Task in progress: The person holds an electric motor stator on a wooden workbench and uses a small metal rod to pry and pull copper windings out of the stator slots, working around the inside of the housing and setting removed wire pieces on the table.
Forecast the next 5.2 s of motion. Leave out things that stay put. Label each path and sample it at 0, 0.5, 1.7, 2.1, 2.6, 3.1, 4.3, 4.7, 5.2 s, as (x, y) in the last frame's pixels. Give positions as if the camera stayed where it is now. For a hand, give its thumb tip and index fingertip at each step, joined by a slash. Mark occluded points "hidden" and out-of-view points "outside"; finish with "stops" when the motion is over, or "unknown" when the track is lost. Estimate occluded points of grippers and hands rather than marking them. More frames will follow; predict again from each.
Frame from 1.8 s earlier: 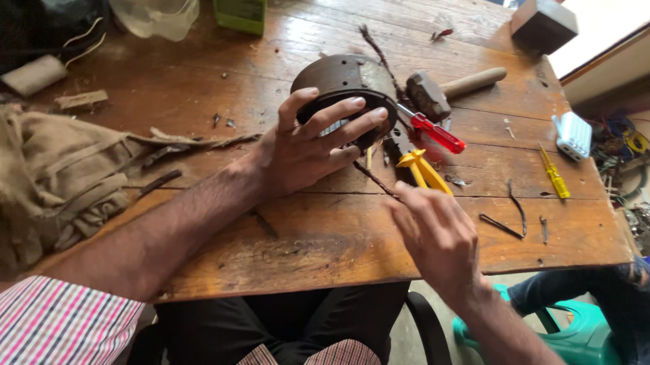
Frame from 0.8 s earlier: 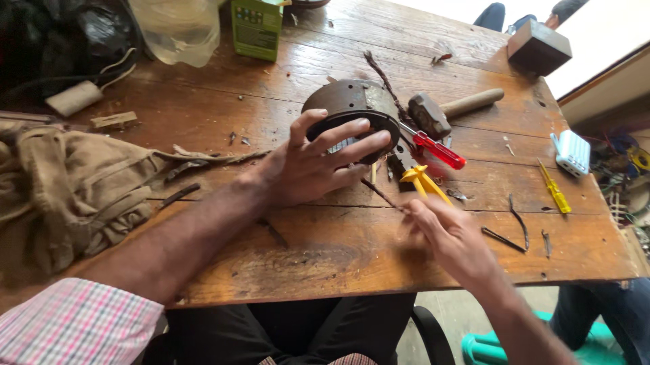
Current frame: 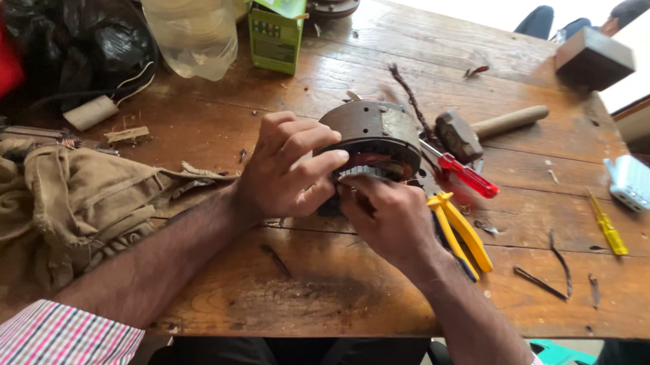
round metal motor stator: (370, 144) (371, 151) (362, 154) (364, 157) (355, 167) (359, 165) (343, 156) (346, 156) (350, 153)
twisted copper wire bundle: (347, 180) (349, 180) (348, 177) (353, 180) (345, 185) (352, 188) (356, 237) (364, 248) (334, 202)
left hand: (331, 171)/(339, 154) (330, 177)/(341, 158) (324, 184)/(335, 163) (326, 184)/(336, 165) (315, 190)/(325, 171) (315, 185)/(325, 165) (316, 181)/(322, 173) (331, 199)/(352, 197) (328, 196)/(339, 158)
right hand: (342, 194)/(343, 178) (346, 196)/(349, 178) (345, 179)/(353, 195) (341, 179)/(348, 181) (327, 186)/(326, 172) (340, 185)/(353, 186) (368, 246)/(374, 236) (394, 255)/(404, 239) (324, 210)/(337, 186)

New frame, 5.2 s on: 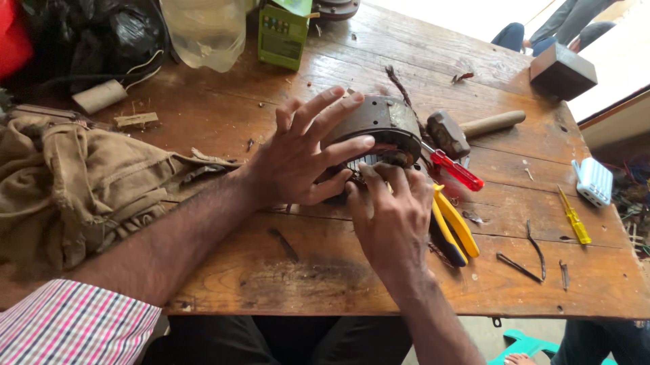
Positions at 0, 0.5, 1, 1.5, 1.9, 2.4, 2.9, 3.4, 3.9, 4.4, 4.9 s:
twisted copper wire bundle: (362, 178) (377, 196) (393, 216) (403, 219) (388, 205) (382, 199) (377, 194) (402, 215) (390, 203) (393, 216) (387, 196)
left hand: (351, 176)/(369, 138) (350, 179)/(371, 135) (366, 186)/(378, 171) (365, 192)/(372, 191) (370, 193)/(373, 183) (380, 211)/(384, 208) (362, 187)/(340, 182) (367, 185)/(371, 175) (383, 190)/(392, 172) (380, 183)/(383, 169) (380, 180)/(381, 175)
right hand: (352, 186)/(364, 164) (382, 209)/(384, 199) (409, 236)/(411, 229) (401, 261)/(411, 251) (378, 223)/(399, 195) (385, 210)/(377, 188) (384, 207)/(382, 208) (416, 234)/(422, 220) (387, 243)/(382, 227) (383, 219)/(376, 202) (406, 214)/(395, 187)

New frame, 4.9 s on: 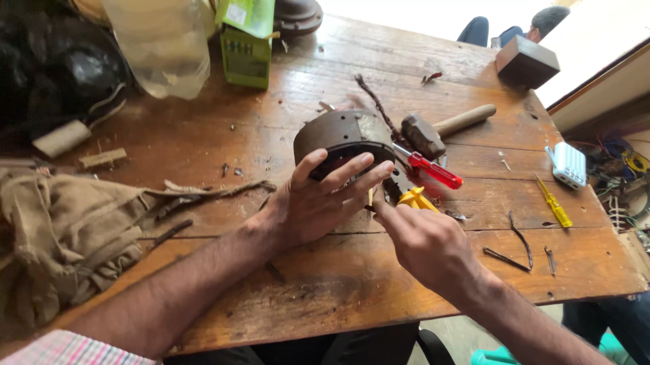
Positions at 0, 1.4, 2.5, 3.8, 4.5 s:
twisted copper wire bundle: (371, 209) (382, 222) (390, 224) (409, 234) (388, 241)
left hand: (361, 195)/(362, 190) (358, 200)/(353, 201) (371, 201)/(376, 196) (368, 206)/(365, 201) (361, 207)/(356, 205)
right hand: (391, 225)/(377, 200) (391, 225)/(384, 244) (403, 239)/(403, 234) (391, 233)/(392, 220) (402, 255)/(404, 272)

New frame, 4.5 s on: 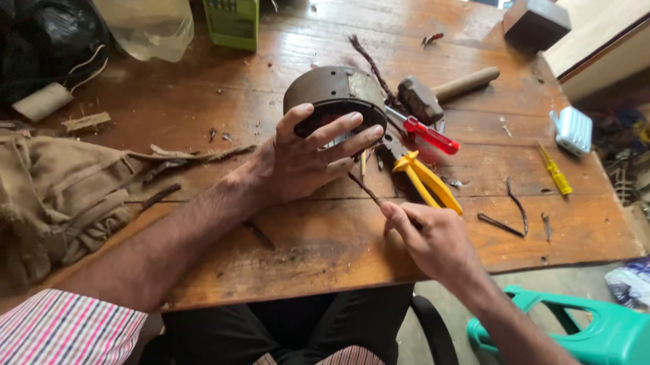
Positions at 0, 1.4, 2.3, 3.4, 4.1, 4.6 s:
round metal motor stator: (334, 111) (338, 75) (331, 72) (334, 100) (331, 104) (330, 104)
twisted copper wire bundle: (374, 198) (334, 126) (327, 117) (357, 165) (375, 193) (359, 176)
left hand: (345, 162)/(340, 160) (299, 98)/(310, 80) (294, 108)/(309, 74) (326, 150)/(336, 143) (344, 154)/(337, 147) (340, 158)/(335, 150)
right hand: (386, 211)/(390, 229) (325, 135)/(330, 122) (313, 128)/(325, 133) (356, 147)/(372, 160) (382, 190)/(383, 188) (374, 192)/(379, 183)

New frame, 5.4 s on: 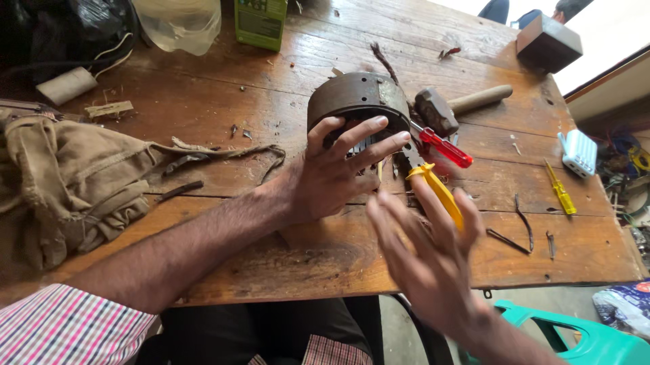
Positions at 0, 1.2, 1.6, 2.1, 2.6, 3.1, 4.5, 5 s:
twisted copper wire bundle: hidden (403, 209) (394, 200) (397, 200) (417, 190) (348, 147) (366, 154) (382, 192)
left hand: (370, 182)/(374, 175) (368, 180)/(368, 174) (372, 175)/(367, 174) (372, 174)/(376, 169) (341, 143)/(344, 112) (333, 114)/(334, 84) (341, 150)/(366, 130) (336, 160)/(362, 144)
right hand: (390, 232)/(381, 211) (404, 211)/(406, 192) (396, 211)/(389, 209) (410, 210)/(409, 202) (451, 193)/(471, 177) (351, 157)/(352, 144) (364, 158)/(375, 164) (396, 188)/(405, 190)

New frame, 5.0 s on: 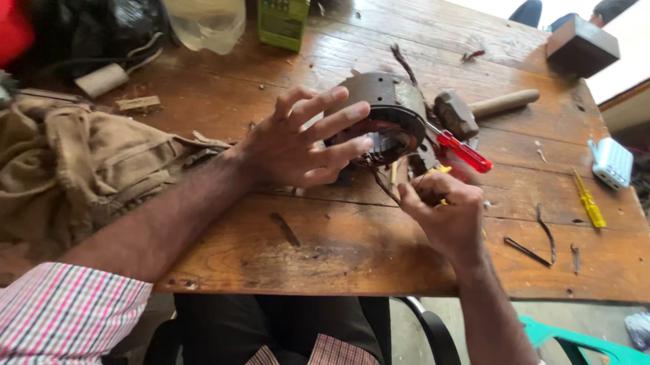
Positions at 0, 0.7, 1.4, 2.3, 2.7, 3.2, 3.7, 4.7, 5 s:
twisted copper wire bundle: (387, 191) (401, 201) (430, 186) (412, 208) (418, 213) (379, 197) (385, 192) (390, 197) (402, 203)
left hand: (341, 157)/(366, 140) (383, 173)/(376, 167) (376, 171)/(374, 162) (373, 179)/(377, 171) (372, 180)/(377, 174) (367, 178)/(370, 168) (367, 176)/(370, 166) (369, 173)/(376, 161) (372, 177)/(371, 169)
right hand: (401, 188)/(411, 191) (415, 188)/(410, 192) (395, 207)/(396, 202) (418, 224)/(398, 239) (395, 286)/(394, 258) (381, 215)/(374, 214) (400, 198)/(406, 206) (400, 221)/(408, 194) (409, 220)/(407, 205)

